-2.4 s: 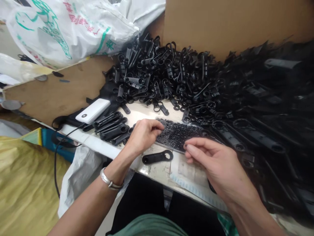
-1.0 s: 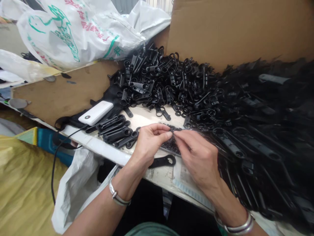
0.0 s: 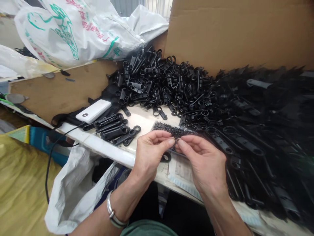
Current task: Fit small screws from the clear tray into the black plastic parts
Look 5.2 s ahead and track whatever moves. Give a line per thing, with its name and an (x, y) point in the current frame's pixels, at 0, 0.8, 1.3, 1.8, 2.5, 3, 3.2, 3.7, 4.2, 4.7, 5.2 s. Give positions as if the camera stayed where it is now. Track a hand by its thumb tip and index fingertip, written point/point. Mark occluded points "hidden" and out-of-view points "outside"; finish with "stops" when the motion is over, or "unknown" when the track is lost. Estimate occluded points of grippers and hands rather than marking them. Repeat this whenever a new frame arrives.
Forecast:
black plastic part with ring end: (165, 157) (165, 157) (165, 157) (165, 157) (165, 156) (166, 156) (166, 156) (167, 158) (169, 158) (169, 158) (169, 166)
small screw: (177, 140) (175, 143) (176, 145) (174, 147) (178, 157) (173, 159) hidden hidden hidden hidden (178, 166)
left hand: (178, 140)/(171, 136) (175, 143)/(176, 140) (176, 146)/(176, 142) (176, 148)/(176, 144) (165, 155)/(167, 153) (165, 154)/(166, 152) (165, 155)/(166, 153) (165, 156)/(165, 161) (161, 159)/(165, 166) (162, 159)/(165, 166) (164, 172)/(168, 169)
right hand: (179, 140)/(182, 138) (180, 143)/(178, 139) (176, 146)/(176, 143) (176, 148)/(175, 145) (181, 160)/(178, 159) (177, 161)/(174, 161) (175, 160)/(173, 160) (176, 160)/(174, 160) (176, 160)/(173, 160) (175, 161)/(173, 161) (183, 166)/(178, 168)

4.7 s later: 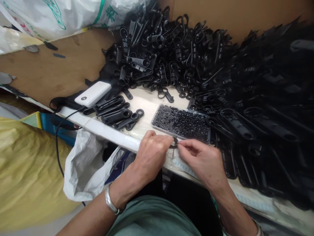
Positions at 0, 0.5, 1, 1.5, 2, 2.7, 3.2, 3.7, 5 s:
black plastic part with ring end: (174, 143) (174, 151) (172, 152) (172, 152) (170, 152) (172, 151) (173, 150) (172, 151) (181, 150)
left hand: (166, 144)/(169, 150) (168, 156)/(173, 154) (169, 158)/(173, 150) (168, 157)/(173, 149) (169, 157)/(173, 148) (168, 157)/(172, 150) (168, 156)/(175, 157) (167, 155)/(173, 151) (175, 159)/(184, 150)
right hand: (181, 146)/(178, 146) (189, 151)/(184, 153) (185, 155)/(181, 156) (183, 157)/(182, 164) (179, 154)/(174, 154) (181, 155)/(176, 155) (181, 152)/(177, 153) (184, 158)/(179, 163) (179, 152)/(182, 139)

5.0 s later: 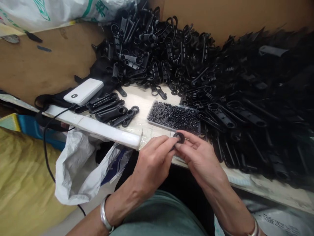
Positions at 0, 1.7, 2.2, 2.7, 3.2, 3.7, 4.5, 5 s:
black plastic part with ring end: (177, 140) outside hidden hidden hidden hidden hidden hidden
black plastic part with ring end: (130, 116) hidden (129, 117) (165, 138) (168, 139) (168, 140) stops
right hand: (175, 141)/(177, 131) outside unknown

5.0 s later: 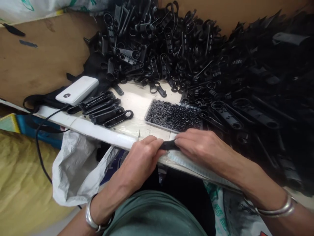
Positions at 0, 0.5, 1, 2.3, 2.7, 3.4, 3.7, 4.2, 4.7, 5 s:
black plastic part with ring end: (167, 146) (167, 147) (166, 145) (180, 148) stops
small screw: hidden hidden hidden hidden (181, 129) (188, 133) (185, 134) (183, 137) (181, 140) (180, 141)
left hand: (163, 150)/(164, 149) (163, 152)/(163, 149) (163, 141)/(161, 139) (181, 117)/(176, 116) (183, 130)/(180, 127) (183, 133)/(179, 128) (185, 134)/(181, 128) (187, 138)/(180, 130) (195, 129)/(187, 123) (187, 134)/(183, 127)
right hand: (183, 145)/(182, 151) (180, 143)/(175, 146) (193, 127)/(187, 128) (192, 121)/(188, 120) (188, 129)/(185, 128) (190, 134)/(189, 130) (188, 135)/(187, 133) (187, 137)/(184, 139) (192, 132)/(185, 134) (187, 134)/(181, 139)

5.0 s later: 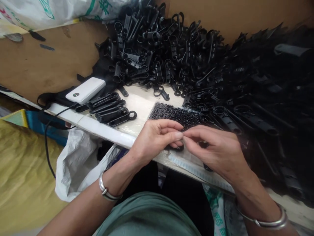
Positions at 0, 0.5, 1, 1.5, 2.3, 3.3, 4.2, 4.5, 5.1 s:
black plastic part with ring end: (172, 147) (170, 145) (170, 147) (172, 146) (166, 144) (174, 148) (176, 142) (251, 150) hidden
small screw: (181, 142) (180, 144) (177, 147) hidden hidden hidden hidden hidden hidden
left hand: (188, 135)/(185, 129) (161, 149)/(171, 142) (165, 152)/(170, 146) (165, 151)/(171, 152) (161, 152)/(172, 156) (165, 153)/(180, 154) (169, 156)/(184, 146) (145, 136)/(152, 125) (123, 121)/(122, 121)
right hand: (188, 136)/(183, 140) (186, 146)/(182, 148) (182, 150)/(179, 153) (179, 150)/(176, 154) (179, 146)/(181, 155) (191, 152)/(190, 142) (185, 140)/(185, 128) (261, 136)/(250, 119) unknown

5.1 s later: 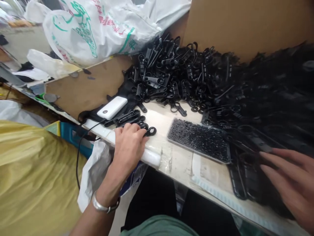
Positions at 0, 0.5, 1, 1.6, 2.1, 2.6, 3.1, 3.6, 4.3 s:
black plastic part with ring end: (146, 133) (153, 134) (187, 161) (185, 161) (186, 160) (189, 162) stops
small screw: hidden hidden hidden hidden hidden hidden hidden (227, 145) (218, 155)
left hand: (147, 136)/(146, 136) (154, 136)/(154, 134) (186, 166)/(183, 166) (180, 166)/(179, 162) (187, 158)/(182, 157) (175, 131)/(174, 137) (192, 128)/(193, 134) (213, 136)/(208, 131) (224, 157)/(211, 150)

